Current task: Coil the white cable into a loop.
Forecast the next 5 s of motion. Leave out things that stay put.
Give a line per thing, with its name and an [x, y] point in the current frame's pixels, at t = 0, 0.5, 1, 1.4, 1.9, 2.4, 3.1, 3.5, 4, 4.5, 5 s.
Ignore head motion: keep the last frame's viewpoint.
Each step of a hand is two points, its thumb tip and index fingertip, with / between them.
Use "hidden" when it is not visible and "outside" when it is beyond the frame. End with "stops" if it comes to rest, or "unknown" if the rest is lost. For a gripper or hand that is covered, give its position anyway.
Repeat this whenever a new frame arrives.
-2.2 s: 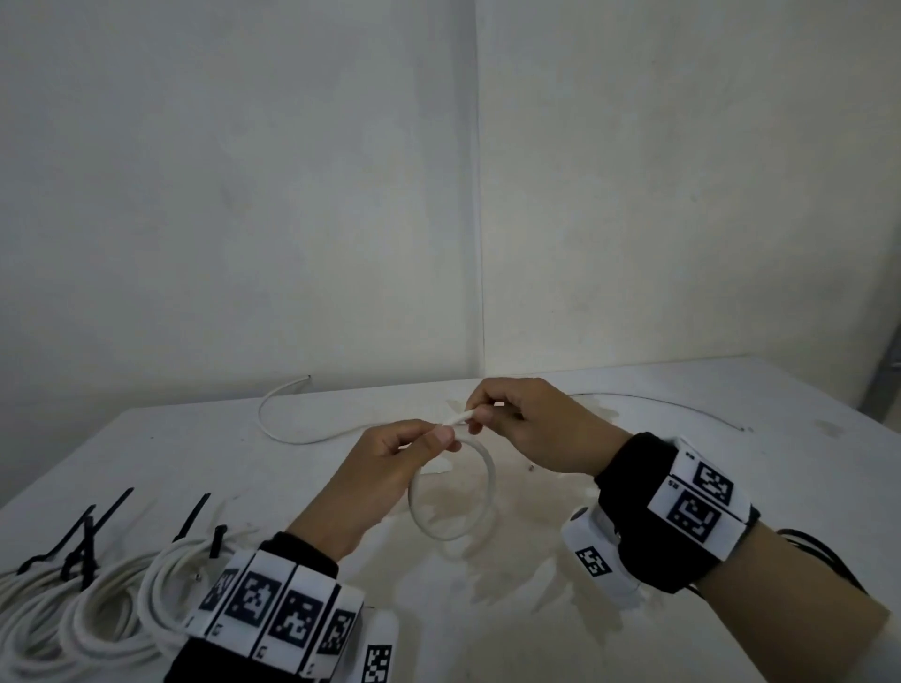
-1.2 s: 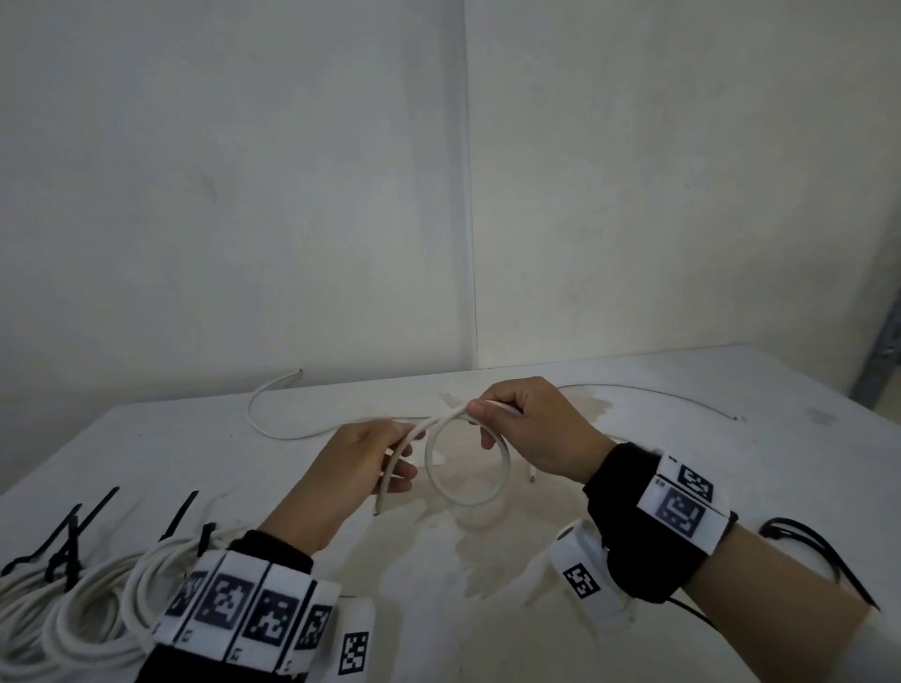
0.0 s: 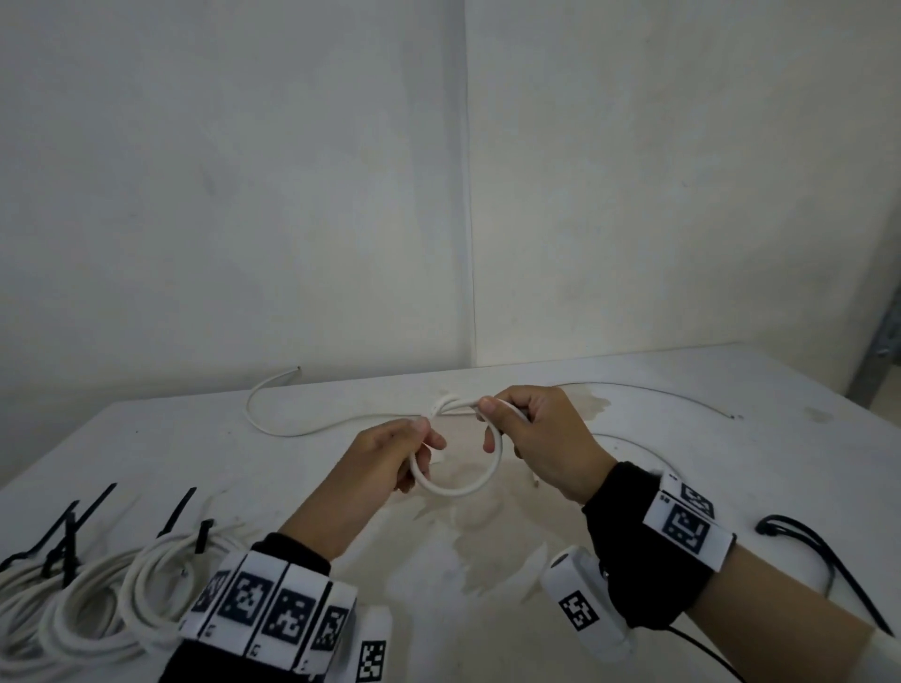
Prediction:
white cable: [456, 448] [453, 424] [386, 394] [404, 422] [435, 458] [451, 469] [394, 425] [347, 370] [364, 388] [432, 400] [444, 470]
left hand: [422, 418]/[445, 449] [405, 399]/[433, 424] [308, 386]/[331, 408] [366, 395]/[390, 421] [420, 409]/[440, 449] [433, 416]/[449, 450] [358, 382]/[369, 410] [288, 340]/[304, 358] [323, 347]/[344, 370] [414, 405]/[428, 426] [422, 408]/[447, 453]
right hand: [484, 393]/[480, 428] [480, 380]/[472, 411] [523, 423]/[534, 429] [425, 450]/[433, 452] [426, 417]/[438, 417] [443, 409]/[449, 423] [513, 381]/[502, 392] [486, 413]/[479, 411] [436, 473]/[447, 480] [407, 463]/[424, 457] [457, 391]/[457, 394]

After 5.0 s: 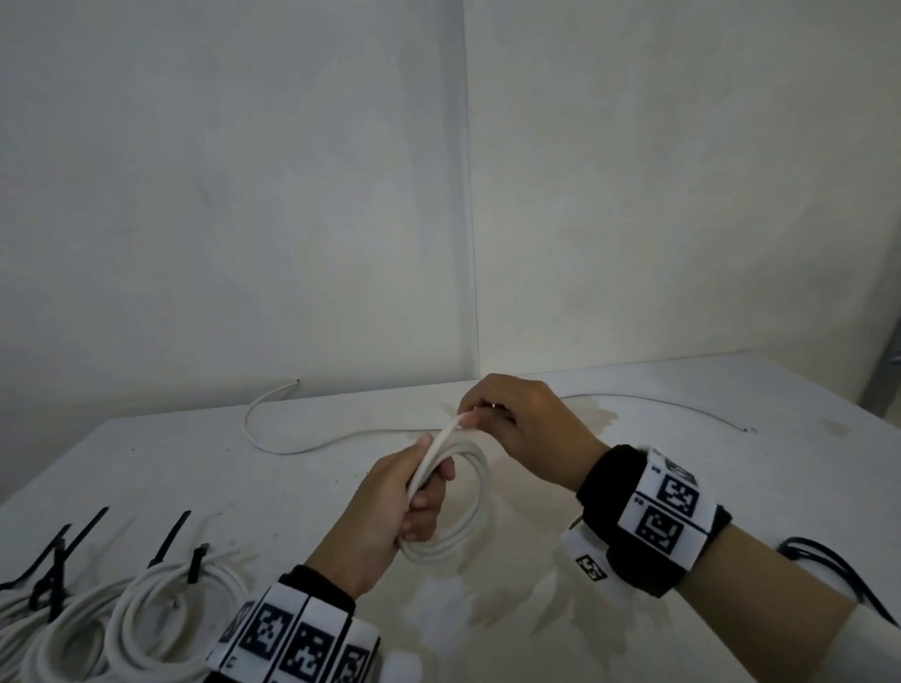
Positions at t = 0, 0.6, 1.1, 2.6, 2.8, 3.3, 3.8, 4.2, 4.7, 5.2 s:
white cable: [448, 496] [452, 469] [468, 488] [455, 481] [456, 482] [468, 476] [451, 477] [435, 480] [468, 475] [478, 491]
left hand: [424, 430]/[450, 479] [418, 405]/[436, 450] [418, 421]/[455, 466] [422, 413]/[424, 462] [425, 416]/[426, 463] [423, 410]/[435, 461] [408, 408]/[416, 453] [391, 412]/[399, 454] [420, 455]/[454, 482] [468, 433]/[479, 462]
right hand: [460, 412]/[461, 414] [470, 405]/[459, 437] [463, 424]/[477, 455] [481, 426]/[488, 465] [452, 461]/[455, 467] [467, 447]/[462, 451] [459, 506]/[459, 454] [465, 495]/[457, 472] [484, 436]/[475, 430] [488, 447]/[480, 445]

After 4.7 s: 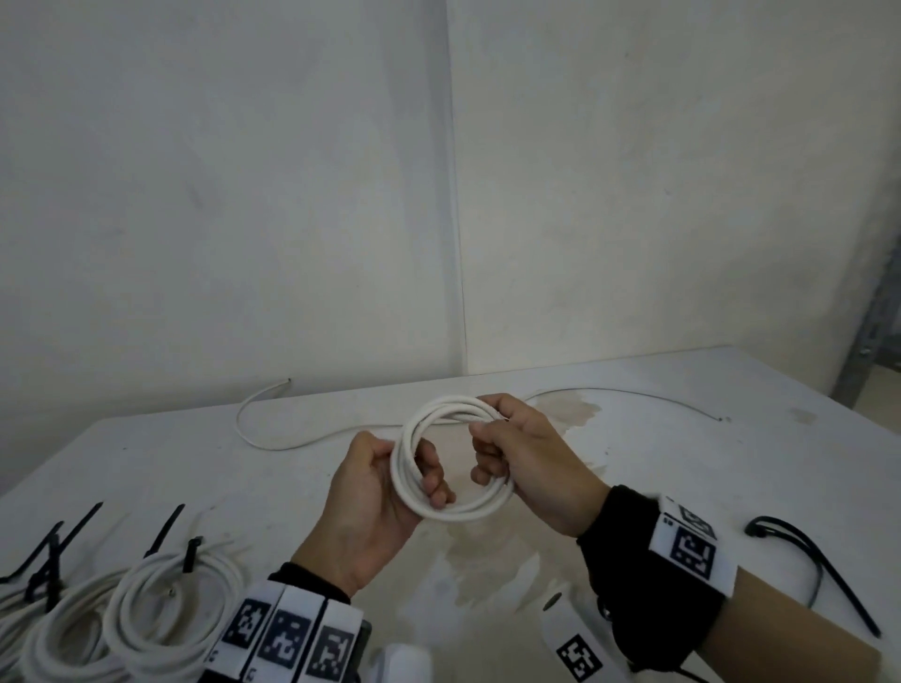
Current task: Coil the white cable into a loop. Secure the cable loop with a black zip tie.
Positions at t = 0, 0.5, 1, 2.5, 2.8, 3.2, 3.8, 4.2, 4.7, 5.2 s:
white cable: [453, 459] [463, 474] [480, 465] [542, 503] [539, 486] [539, 486] [540, 474] [563, 469] [588, 464] [624, 474]
left hand: [408, 440]/[440, 465] [454, 419]/[464, 447] [449, 416]/[463, 448] [527, 416]/[524, 479] [508, 416]/[514, 471] [500, 421]/[522, 474] [497, 418]/[523, 470] [519, 409]/[544, 452] [541, 406]/[568, 450] [583, 417]/[605, 458]
right hand: [469, 423]/[460, 417] [473, 434]/[465, 430] [486, 427]/[480, 429] [534, 410]/[528, 447] [546, 409]/[534, 444] [535, 412]/[533, 446] [563, 405]/[541, 446] [583, 401]/[563, 442] [643, 401]/[606, 421] [778, 514]/[775, 497]

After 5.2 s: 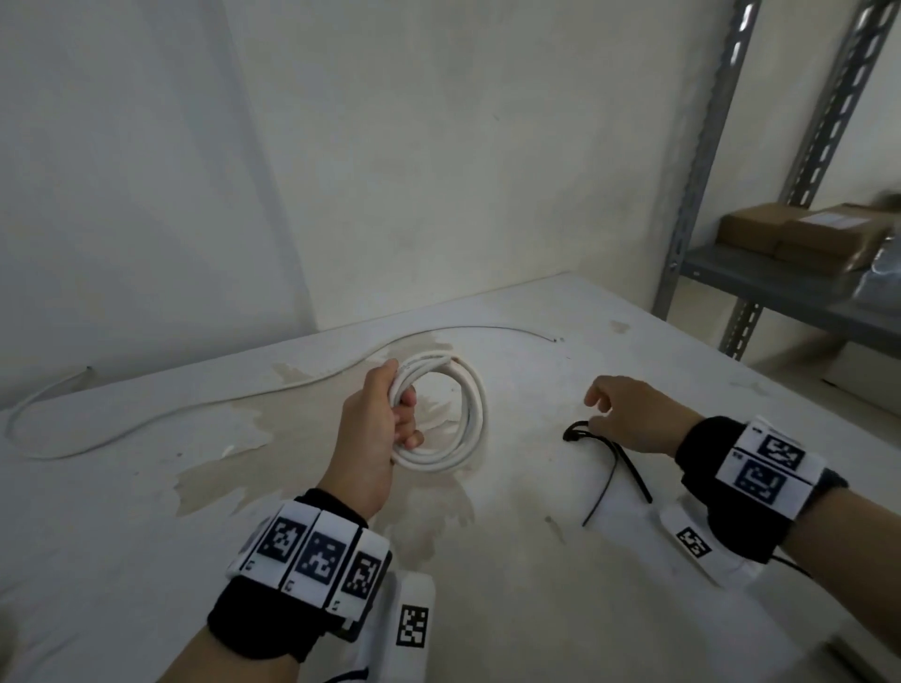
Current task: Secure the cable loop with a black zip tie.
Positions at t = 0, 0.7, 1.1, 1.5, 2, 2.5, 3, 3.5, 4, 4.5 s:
white cable: [436, 411] [422, 412] [410, 416] [394, 412] [330, 421] [318, 437] [327, 419] [327, 425] [322, 424] [330, 433]
black zip tie: [614, 458] [596, 444] [588, 448] [555, 416] [334, 442] [270, 441] [289, 410] [295, 433] [241, 405] [253, 404]
left hand: [395, 361]/[413, 400] [378, 363]/[395, 398] [364, 365]/[384, 403] [346, 362]/[366, 401] [278, 373]/[302, 411] [272, 391]/[298, 391] [276, 375]/[299, 399] [286, 380]/[315, 395] [263, 369]/[300, 359] [270, 370]/[309, 375]
right hand: [585, 419]/[586, 404] [588, 423]/[596, 425] [590, 424]/[594, 424] [553, 385]/[546, 389] [356, 418]/[346, 398] [316, 411]/[339, 387] [340, 406]/[363, 385] [323, 400]/[366, 382] [289, 428]/[257, 430] [305, 384]/[320, 427]

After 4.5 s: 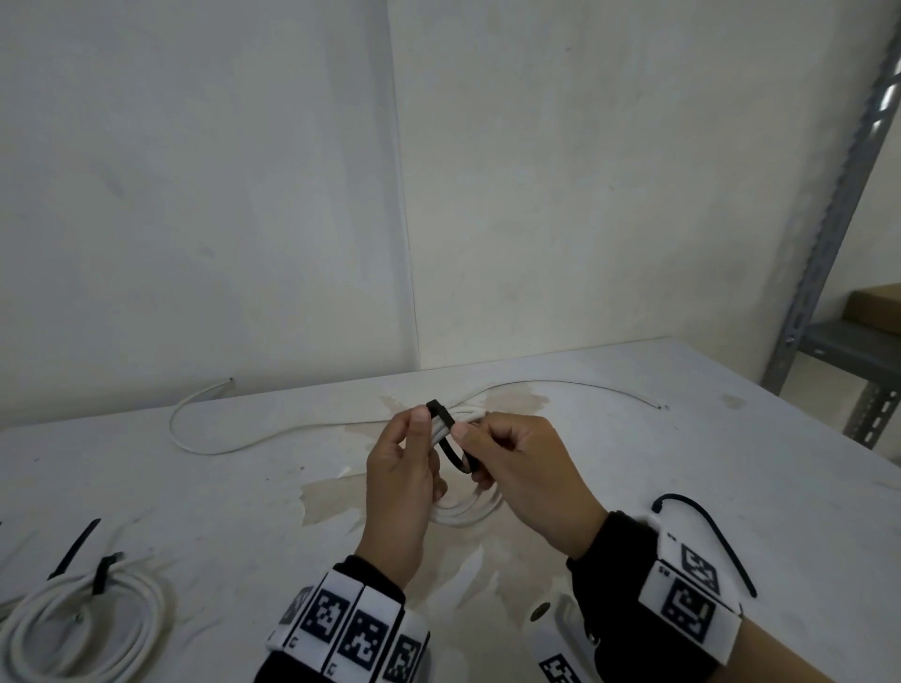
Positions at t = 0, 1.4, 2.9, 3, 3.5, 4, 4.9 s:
white cable: [466, 472] [459, 500] [454, 495] [445, 504] [383, 514] [374, 502] [222, 578]
black zip tie: [448, 439] [453, 461] [459, 389] [437, 395] [374, 429] [362, 414] [241, 505]
left hand: [420, 406]/[451, 415] [437, 429]/[459, 439] [448, 422]/[464, 445] [422, 419]/[441, 454] [367, 437]/[381, 466] [356, 425]/[368, 447] [168, 585]/[178, 561]
right hand: [454, 423]/[468, 465] [433, 404]/[434, 425] [444, 355]/[456, 371] [427, 364]/[430, 373] [366, 422]/[355, 450] [357, 407]/[353, 431] [266, 498]/[238, 529]

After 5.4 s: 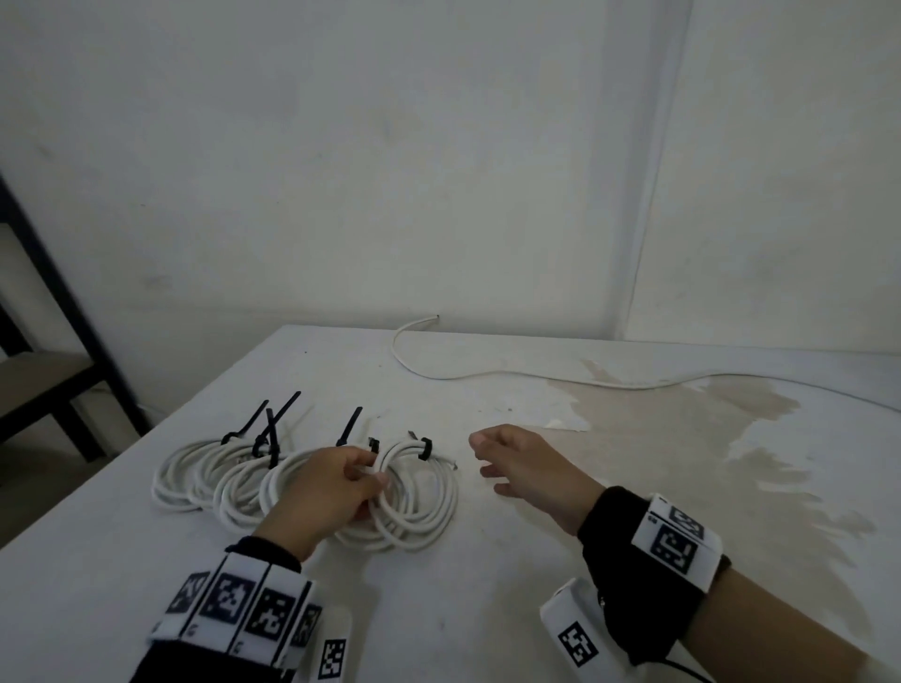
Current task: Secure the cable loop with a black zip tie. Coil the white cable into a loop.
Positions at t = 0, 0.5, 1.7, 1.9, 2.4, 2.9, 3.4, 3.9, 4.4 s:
white cable: [633, 387] [633, 387] [556, 295] [612, 262] [719, 235] [772, 267] [765, 433] [795, 427] [795, 440]
left hand: [383, 473]/[379, 456] [380, 410]/[371, 396] [506, 347]/[507, 327] [528, 318]/[517, 325] [528, 301]/[514, 328] [559, 282]/[591, 269] [589, 319]/[614, 329] [658, 359]/[679, 405] [670, 361]/[701, 399]
right hand: [470, 430]/[466, 438] [526, 405]/[533, 415] [554, 323]/[552, 330] [595, 289]/[615, 296] [834, 265]/[809, 258] [770, 352]/[736, 339] [692, 470]/[668, 455] [694, 354]/[667, 350] [683, 354]/[661, 386]

